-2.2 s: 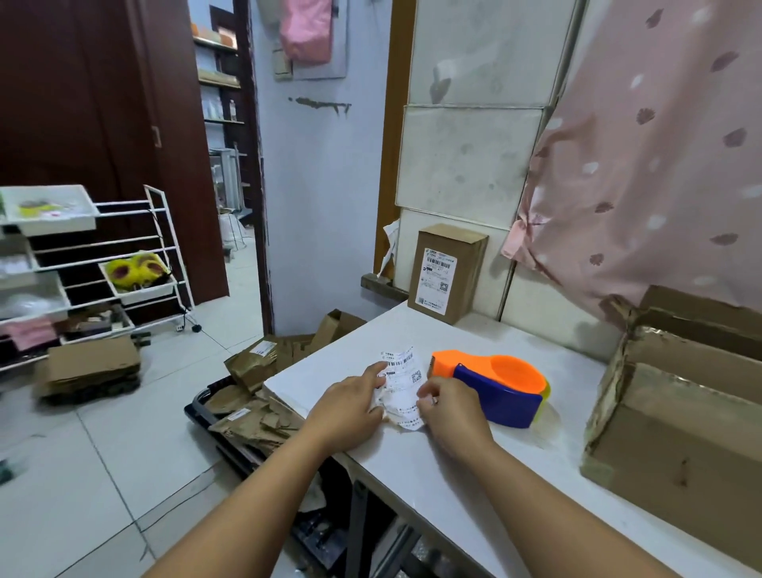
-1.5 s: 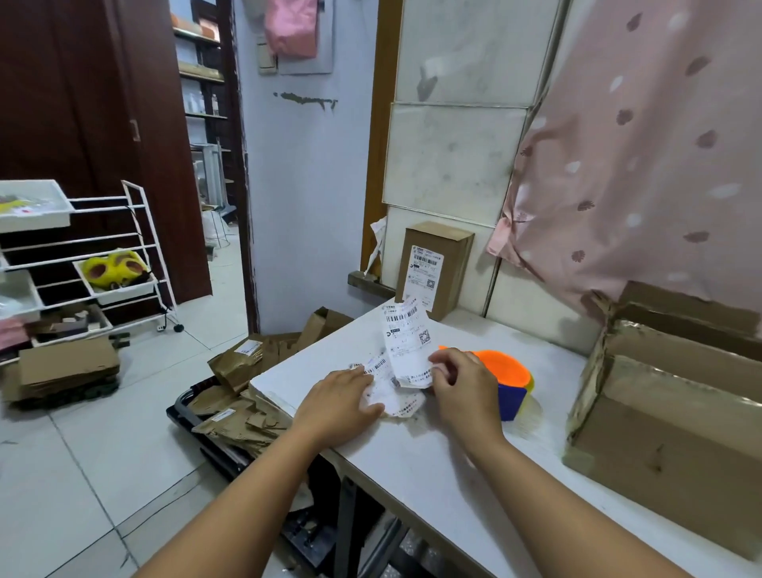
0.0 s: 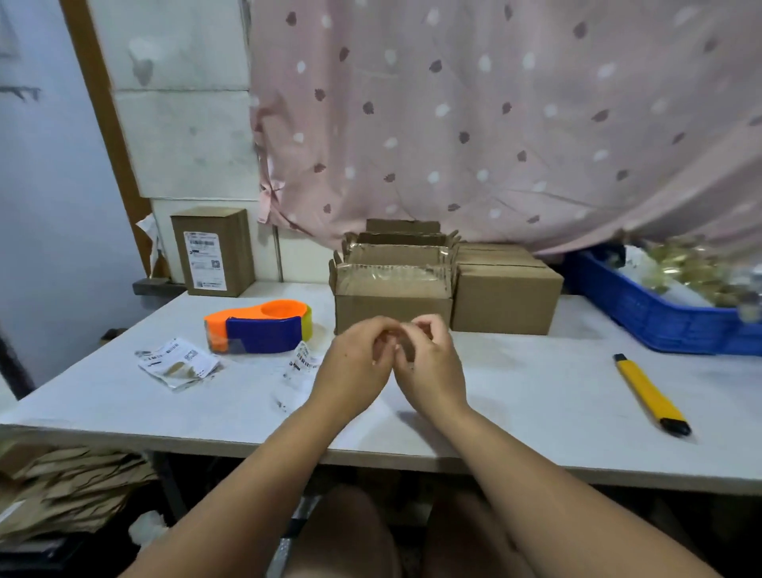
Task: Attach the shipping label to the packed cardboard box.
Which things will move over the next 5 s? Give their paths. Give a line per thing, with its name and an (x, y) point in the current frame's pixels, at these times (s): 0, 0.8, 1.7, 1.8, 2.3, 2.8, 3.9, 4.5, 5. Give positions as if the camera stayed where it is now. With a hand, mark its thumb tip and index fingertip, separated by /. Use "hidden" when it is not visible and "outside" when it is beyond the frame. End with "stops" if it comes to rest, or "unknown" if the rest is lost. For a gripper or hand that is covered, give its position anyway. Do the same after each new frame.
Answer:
white shipping label: (298, 377) (298, 377) (298, 377) (298, 377) (298, 377) (298, 377) (298, 377) (315, 387) (314, 391)
sealed cardboard box: (505, 294) (505, 294) (555, 283) (559, 278) (570, 303) (552, 348) (539, 355) stops
left hand: (388, 340)/(401, 331) (500, 317)/(449, 297) (533, 280)/(528, 224) (535, 264)/(512, 211) (579, 259)/(532, 204) (528, 294)/(514, 292) (409, 333)/(414, 340) (284, 378)/(271, 349) (288, 363)/(298, 355)
right hand: (396, 341)/(392, 329) (558, 329)/(582, 308) (569, 309)/(627, 305) (569, 308)/(614, 295) (614, 328)/(586, 336) (581, 325)/(571, 310) (432, 332)/(422, 336) (320, 352)/(319, 358) (325, 367)/(328, 346)

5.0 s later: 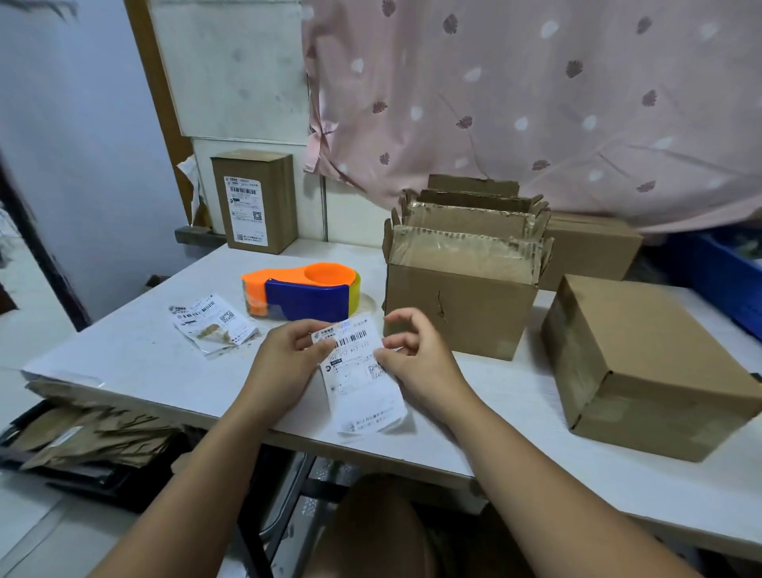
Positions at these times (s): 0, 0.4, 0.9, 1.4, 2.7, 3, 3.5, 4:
white shipping label: (358, 375) (364, 395) (366, 394) (346, 401) (342, 404) (344, 405) (349, 414) (388, 395)
left hand: (331, 341)/(343, 333) (337, 343)/(350, 350) (338, 347)/(352, 334) (329, 347)/(346, 337) (330, 350)/(347, 342) (331, 352)/(348, 343) (364, 353)/(375, 334) (367, 331)/(368, 332)
right hand: (373, 350)/(379, 326) (373, 346)/(365, 325) (377, 348)/(367, 330) (380, 342)/(370, 331) (383, 340)/(373, 345) (383, 341)/(373, 345) (373, 349)/(371, 335) (386, 343)/(380, 342)

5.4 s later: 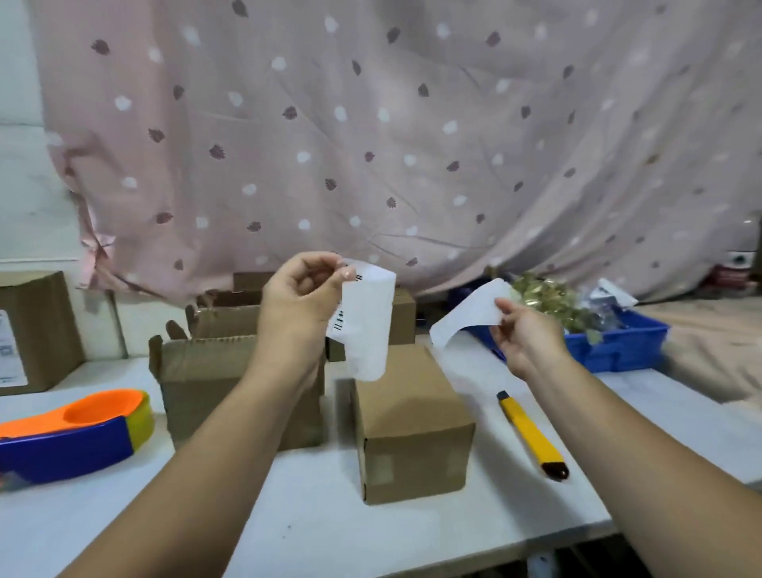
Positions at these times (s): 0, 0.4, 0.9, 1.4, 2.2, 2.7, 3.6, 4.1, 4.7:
white shipping label: (363, 316) (448, 343) (459, 361) (451, 354) (410, 354) (400, 368) (411, 383) stops
white label backing paper: (474, 310) (554, 292) (541, 321) stops
left hand: (351, 269)/(344, 263) (445, 308)/(444, 301) (455, 324)/(459, 320) (421, 325)/(448, 307) (385, 346)/(377, 319) (383, 353)/(372, 326) (403, 362)/(388, 313) (397, 360)/(396, 351) (398, 363)/(399, 355)
right hand: (503, 324)/(491, 301) (541, 316)/(564, 293) (543, 343)/(543, 332) (448, 283)/(454, 293) (425, 346)/(428, 339) (413, 359)/(404, 359) (412, 358)/(403, 356) (415, 354)/(401, 356) (405, 363)/(398, 361)

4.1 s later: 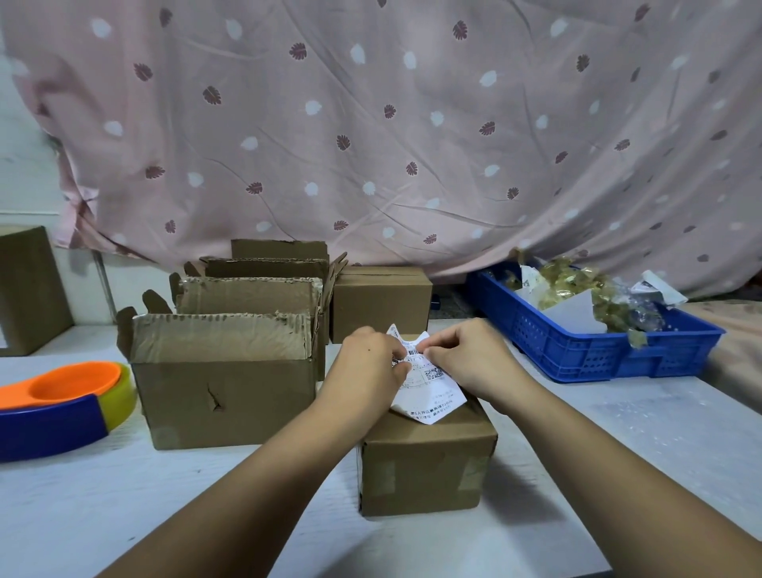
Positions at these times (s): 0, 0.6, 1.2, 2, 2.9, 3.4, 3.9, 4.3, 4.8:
white shipping label: (423, 381) (423, 385) (422, 386) (420, 388) (421, 398) (425, 399) (425, 402) (438, 420) (403, 291)
sealed cardboard box: (425, 431) (425, 431) (425, 431) (425, 431) (425, 431) (429, 448) (429, 446) (442, 448) (406, 277)
left hand: (408, 353)/(407, 341) (409, 356)/(409, 346) (409, 362)/(391, 331) (415, 393)/(404, 348) (430, 453)/(419, 369) (444, 450)/(415, 365) (427, 444)/(409, 402) (445, 495)/(411, 386) (367, 314)/(353, 239)
right hand: (429, 346)/(412, 348) (416, 356)/(408, 354) (416, 361)/(413, 348) (423, 367)/(408, 348) (445, 446)/(428, 356) (447, 425)/(433, 356) (449, 446)/(437, 390) (469, 486)/(462, 378) (419, 348)/(495, 204)

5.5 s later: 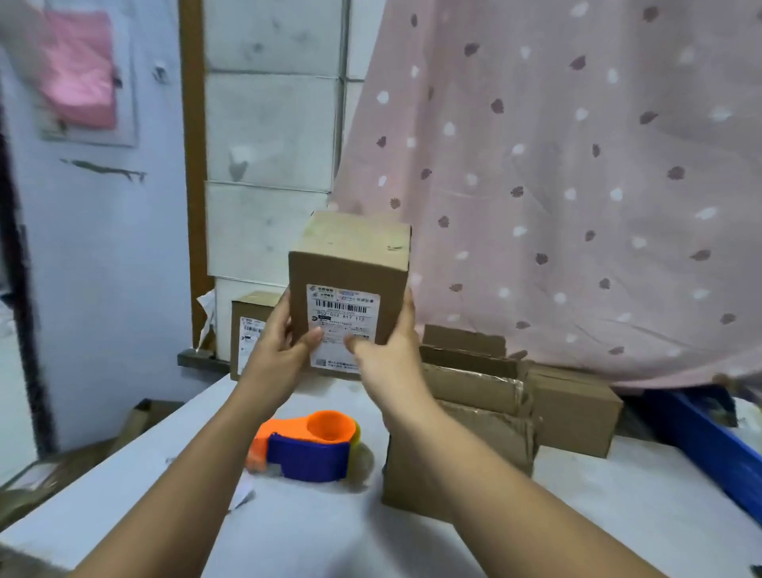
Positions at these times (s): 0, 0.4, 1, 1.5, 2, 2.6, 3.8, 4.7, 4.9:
white shipping label: (342, 329) (310, 353) (321, 367) (310, 362) stops
white shipping label with stained corner: (239, 490) (239, 490) (239, 490) (239, 490) (239, 490) (239, 490) (203, 500) (472, 533) (517, 549)
sealed cardboard box: (350, 294) (318, 330) (328, 348) (318, 347) stops
left hand: (318, 331)/(310, 285) (292, 350)/(295, 324) (302, 352)/(309, 348) (293, 323)/(278, 299) (267, 324)/(282, 298) (227, 378)/(242, 367) (169, 494)/(161, 458) (466, 476)/(468, 469) (515, 534)/(516, 515)
right hand: (345, 337)/(393, 278) (316, 346)/(355, 318) (343, 329)/(356, 334) (334, 328)/(344, 335) (331, 327)/(345, 336) (264, 353)/(248, 350) (221, 564)/(218, 566) (487, 488)/(474, 491) (537, 510)/(520, 507)

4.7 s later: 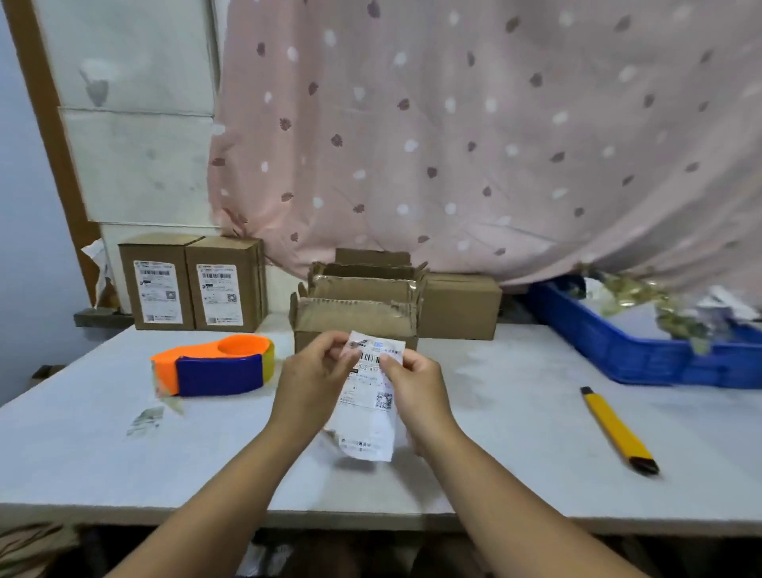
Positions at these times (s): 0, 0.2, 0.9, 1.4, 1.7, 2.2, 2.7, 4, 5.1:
white shipping label with stained corner: (368, 396) (405, 404) (406, 404) (412, 402) (410, 412) (395, 410) (322, 413) (228, 415) (228, 415)
left hand: (358, 350)/(359, 344) (402, 389)/(404, 376) (391, 409)/(375, 387) (398, 430)/(407, 413) (404, 420)/(412, 398) (383, 419)/(386, 366) (311, 407)/(308, 359) (323, 365)/(330, 352) (448, 315)/(418, 301)
right hand: (379, 359)/(366, 361) (424, 372)/(410, 372) (427, 381)/(422, 395) (435, 381)/(426, 392) (424, 386)/(422, 403) (407, 399)/(410, 412) (336, 403)/(336, 401) (368, 390)/(352, 390) (506, 331)/(514, 311)

